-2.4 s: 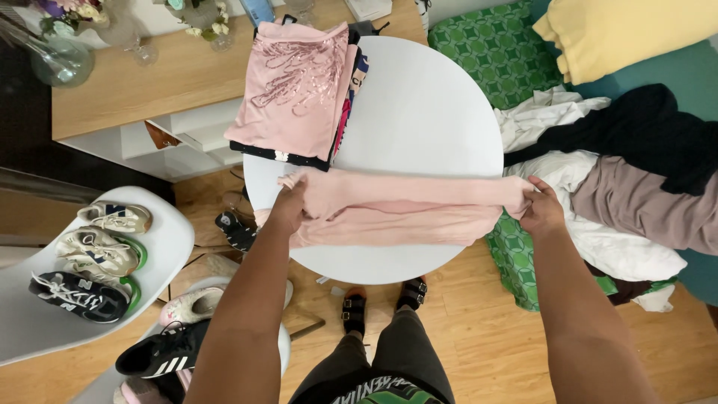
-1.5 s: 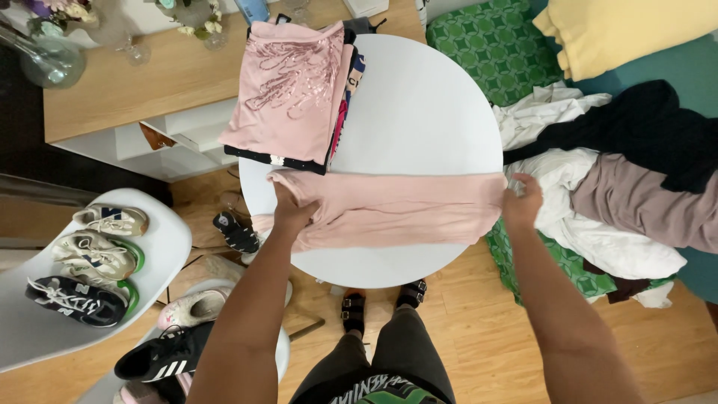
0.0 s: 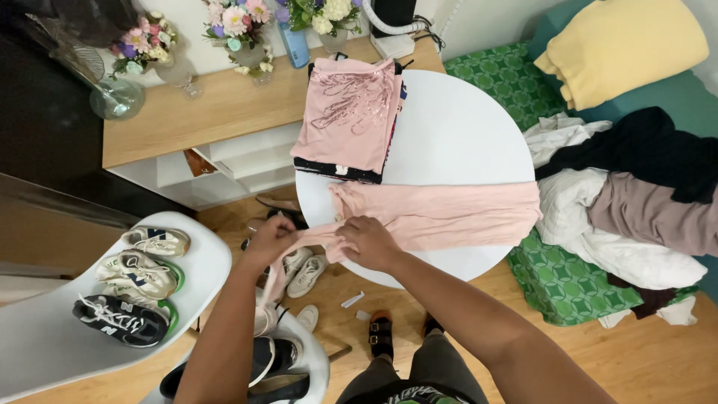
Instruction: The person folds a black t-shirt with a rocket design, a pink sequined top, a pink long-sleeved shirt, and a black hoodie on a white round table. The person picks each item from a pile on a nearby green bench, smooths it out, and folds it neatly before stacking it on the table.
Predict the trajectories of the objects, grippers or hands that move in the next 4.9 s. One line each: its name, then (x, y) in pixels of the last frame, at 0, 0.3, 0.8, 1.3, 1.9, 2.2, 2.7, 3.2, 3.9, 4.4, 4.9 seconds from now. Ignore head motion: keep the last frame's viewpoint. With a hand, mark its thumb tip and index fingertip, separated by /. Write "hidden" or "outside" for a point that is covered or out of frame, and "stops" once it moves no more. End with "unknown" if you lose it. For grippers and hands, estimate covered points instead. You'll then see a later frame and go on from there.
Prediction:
light pink long-sleeved shirt: (432, 215) (437, 221) (428, 217) (427, 222) (431, 218) (435, 217) (443, 219) (455, 217) (448, 217) (461, 215) (492, 210)
left hand: (299, 235)/(293, 231) (373, 232)/(366, 213) (363, 235)/(373, 214) (366, 240)/(368, 221) (358, 225)/(361, 217) (360, 221)/(362, 215) (359, 215)/(359, 212) (362, 212)/(358, 206) (479, 226)/(478, 198) (503, 225)/(487, 191) (490, 219)/(483, 190)
right hand: (346, 250)/(340, 231) (358, 230)/(359, 205) (438, 216)/(424, 219) (483, 218)/(486, 215) (574, 231)/(576, 220) (604, 214)/(605, 206) (636, 193)/(630, 187) (619, 177)/(616, 175) (560, 196)/(534, 197) (571, 208)/(550, 205) (619, 178)/(597, 174)

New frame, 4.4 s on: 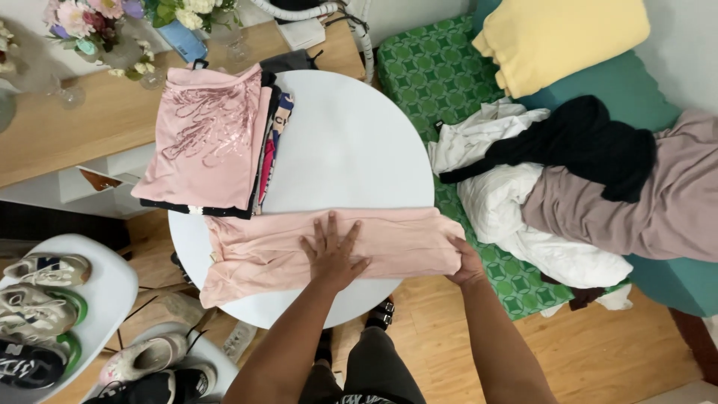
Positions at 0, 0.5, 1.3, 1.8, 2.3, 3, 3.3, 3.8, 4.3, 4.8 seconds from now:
light pink long-sleeved shirt: (334, 247) (364, 240) (330, 241) (320, 247) (317, 240) (336, 203) (338, 203) (279, 152) (264, 158) (264, 161)
left hand: (371, 261)/(358, 223) (351, 259)/(342, 228) (236, 248)/(256, 256) (231, 274)/(238, 247) (264, 272)/(257, 260) (288, 238)/(302, 220) (273, 225)/(292, 201) (138, 162)/(172, 138) (174, 190)/(170, 158) (171, 180)/(161, 146)
right hand: (451, 236)/(437, 228) (472, 218)/(459, 209) (217, 285)/(231, 263) (337, 261)/(357, 245) (316, 262)/(335, 246) (342, 250)/(339, 248) (374, 228)/(335, 220) (222, 167)/(230, 121) (219, 183)/(249, 154) (216, 192)/(223, 169)

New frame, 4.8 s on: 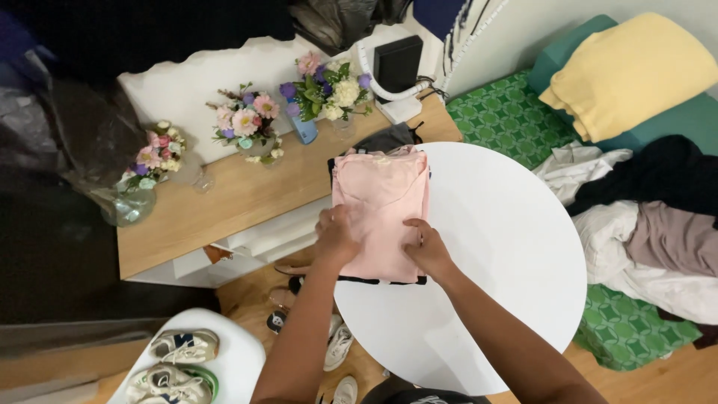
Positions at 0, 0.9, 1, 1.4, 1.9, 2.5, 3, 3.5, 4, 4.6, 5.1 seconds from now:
light pink long-sleeved shirt: (381, 215) (348, 197) stops
black long-sleeved hoodie: (668, 174) (668, 174) (668, 174) (668, 174) (668, 174) (668, 174) (668, 174) (661, 175) outside outside outside
left hand: (360, 241)/(348, 210) (692, 303)/outside outside outside outside outside outside outside outside outside (675, 165)/(675, 163)
right hand: (407, 248)/(405, 225) outside outside outside outside outside outside (698, 173)/(692, 176) outside outside outside

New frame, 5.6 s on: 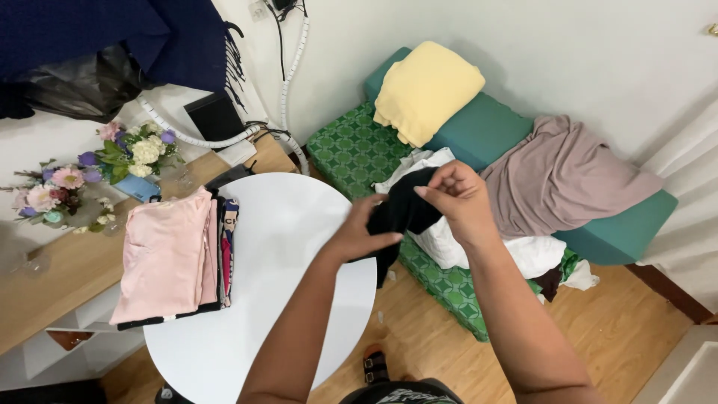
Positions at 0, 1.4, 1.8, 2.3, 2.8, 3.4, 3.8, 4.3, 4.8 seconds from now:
black long-sleeved hoodie: (402, 213) (407, 310) (383, 287) (324, 288) (245, 271) (285, 275) (286, 274) (285, 271) (280, 267)
left hand: (395, 237)/(380, 193) (396, 275)/(396, 247) (302, 296)/(311, 286) (252, 329)/(257, 307) (224, 331)/(232, 317) (224, 325)/(219, 322) (255, 348)/(249, 328) (219, 348)/(227, 343) (232, 386)/(226, 347)
right hand: (422, 190)/(436, 188) (436, 261)/(429, 250) (429, 224)/(434, 212) (425, 195)/(421, 184) (218, 137)/(214, 105) (338, 308)/(336, 287) (318, 332)/(314, 306) (352, 322)/(343, 296) (362, 296)/(365, 284)

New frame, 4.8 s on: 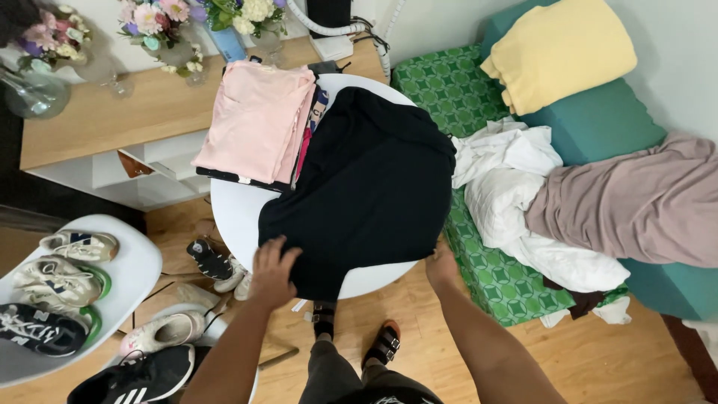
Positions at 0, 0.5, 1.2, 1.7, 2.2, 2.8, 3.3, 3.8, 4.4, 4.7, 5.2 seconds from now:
black long-sleeved hoodie: (365, 191) (370, 190) (375, 200) (353, 204) (348, 207) (357, 205) (359, 203) (351, 200) (341, 202) (342, 201) (355, 195)
left hand: (290, 281)/(295, 244) (291, 258)/(290, 248) (256, 264)/(252, 243) (197, 252)/(210, 243) (241, 219)/(249, 213) (246, 194)/(241, 192) (251, 199)/(244, 199) (246, 205)/(236, 203) (235, 206)/(225, 201) (257, 218)/(246, 198) (282, 223)/(275, 200)
right hand: (427, 252)/(433, 242) (476, 228)/(480, 218) (540, 238)/(532, 230) (500, 247)/(492, 244) (502, 290)/(498, 283) (493, 275)/(501, 273) (429, 254)/(438, 247) (352, 260)/(353, 246) (404, 253)/(384, 253) (429, 259)/(424, 249) (460, 212)/(455, 211)

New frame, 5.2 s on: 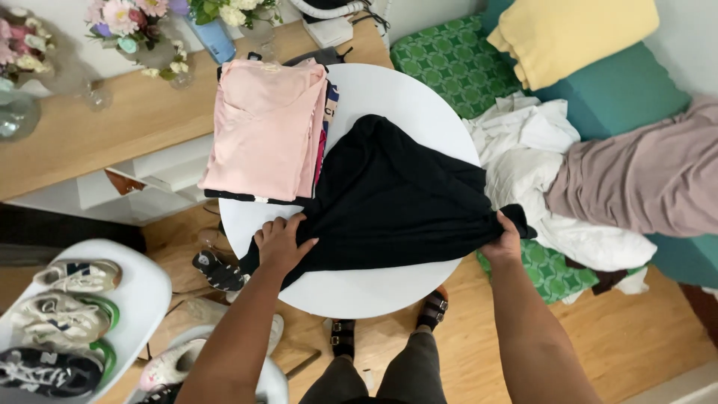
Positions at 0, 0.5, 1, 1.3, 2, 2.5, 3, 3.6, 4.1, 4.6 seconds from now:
black long-sleeved hoodie: (387, 204) (396, 189) (383, 173) (374, 171) (369, 173) (375, 168) (361, 160) (360, 177) (357, 171) (356, 178)
left hand: (312, 243)/(302, 217) (388, 181)/(396, 156) (385, 187)/(348, 161) (375, 188)/(328, 183) (357, 195)/(316, 205) (366, 210)/(343, 204) (353, 228)/(317, 252) (279, 286)/(274, 281) (378, 251)/(368, 247) (393, 243)/(367, 242)
right hand: (499, 212)/(492, 211) (484, 175)/(486, 166) (452, 101)/(454, 85) (421, 81)/(418, 63) (384, 83)/(375, 68) (392, 78)/(386, 70) (361, 66)/(346, 53) (388, 66)/(383, 60) (405, 61)/(388, 43) (388, 69)/(381, 66)

